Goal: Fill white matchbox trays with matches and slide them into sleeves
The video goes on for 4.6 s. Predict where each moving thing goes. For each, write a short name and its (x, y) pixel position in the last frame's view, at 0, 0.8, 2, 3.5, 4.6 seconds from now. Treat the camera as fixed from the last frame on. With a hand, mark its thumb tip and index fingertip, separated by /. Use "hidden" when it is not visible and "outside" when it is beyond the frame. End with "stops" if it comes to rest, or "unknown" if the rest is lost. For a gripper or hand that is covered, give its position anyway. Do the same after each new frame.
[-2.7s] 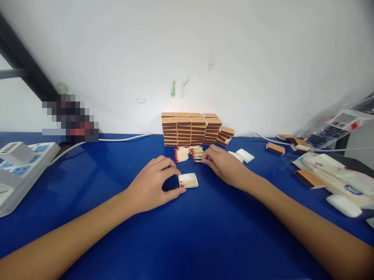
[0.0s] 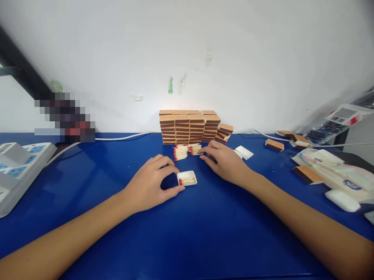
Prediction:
red-tipped match: hidden hidden (196, 155) (186, 179) hidden
right hand: (203, 156)/(199, 155) (202, 157)/(202, 162) (201, 160)/(197, 159) (192, 177)/(192, 179) (201, 157)/(198, 156)

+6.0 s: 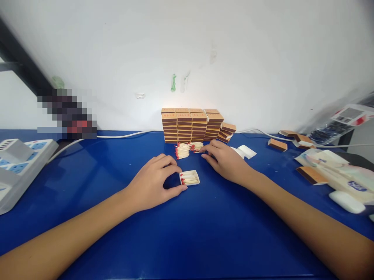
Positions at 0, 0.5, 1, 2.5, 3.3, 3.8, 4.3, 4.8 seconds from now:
red-tipped match: (198, 152) (194, 164) hidden hidden hidden hidden hidden hidden
red-tipped match: hidden hidden hidden (199, 159) (211, 153) (188, 173) hidden hidden
wooden matchstick: hidden hidden hidden (202, 156) (204, 170) (203, 170) (203, 170) hidden
right hand: (205, 154)/(200, 154) (200, 160)/(201, 164) (205, 156)/(201, 154) (206, 155)/(206, 159) (218, 151)/(219, 155) (193, 174)/(194, 175) (205, 167)/(202, 168) (202, 153)/(202, 151)

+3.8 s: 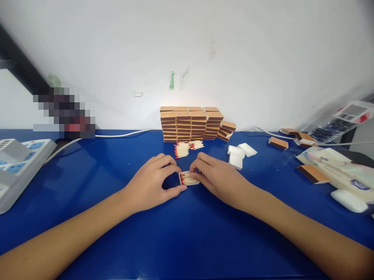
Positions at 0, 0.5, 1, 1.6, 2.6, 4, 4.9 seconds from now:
red-tipped match: hidden hidden hidden (199, 153) (187, 174) hidden hidden
right hand: (192, 173)/(192, 175) (204, 166)/(200, 168) (201, 152)/(201, 150) (201, 152)/(201, 152) (193, 169)/(194, 172) (205, 152)/(205, 155) (195, 160)/(193, 163)

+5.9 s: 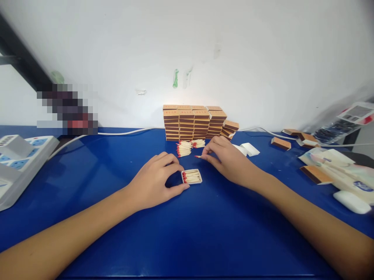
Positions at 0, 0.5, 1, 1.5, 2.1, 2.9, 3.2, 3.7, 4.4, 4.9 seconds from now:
red-tipped match: (200, 157) (190, 171) hidden hidden hidden hidden hidden hidden hidden hidden
red-tipped match: hidden hidden hidden (201, 152) (189, 173) hidden hidden hidden hidden hidden
red-tipped match: hidden hidden hidden hidden hidden (200, 148) (203, 153) (204, 153) (190, 173) hidden
right hand: (204, 155)/(205, 158) (197, 167)/(198, 170) (206, 150)/(199, 147) (206, 150)/(206, 153) (194, 173)/(197, 178) (205, 150)/(202, 148) (207, 151)/(207, 152) (208, 153)/(210, 155) (194, 171)/(196, 175) (208, 149)/(201, 145)

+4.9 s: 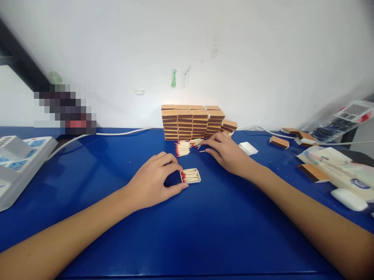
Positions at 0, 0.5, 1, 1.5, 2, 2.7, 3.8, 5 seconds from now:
small bunch of red-tipped matches: (199, 145) (202, 153) (202, 155) (201, 156) (189, 172) hidden hidden hidden
right hand: (206, 148)/(199, 145) (205, 151)/(207, 153) (204, 155)/(206, 156) (205, 154)/(207, 157) (195, 167)/(198, 171) (195, 178)/(183, 183) (198, 164)/(194, 165) (204, 150)/(203, 152)

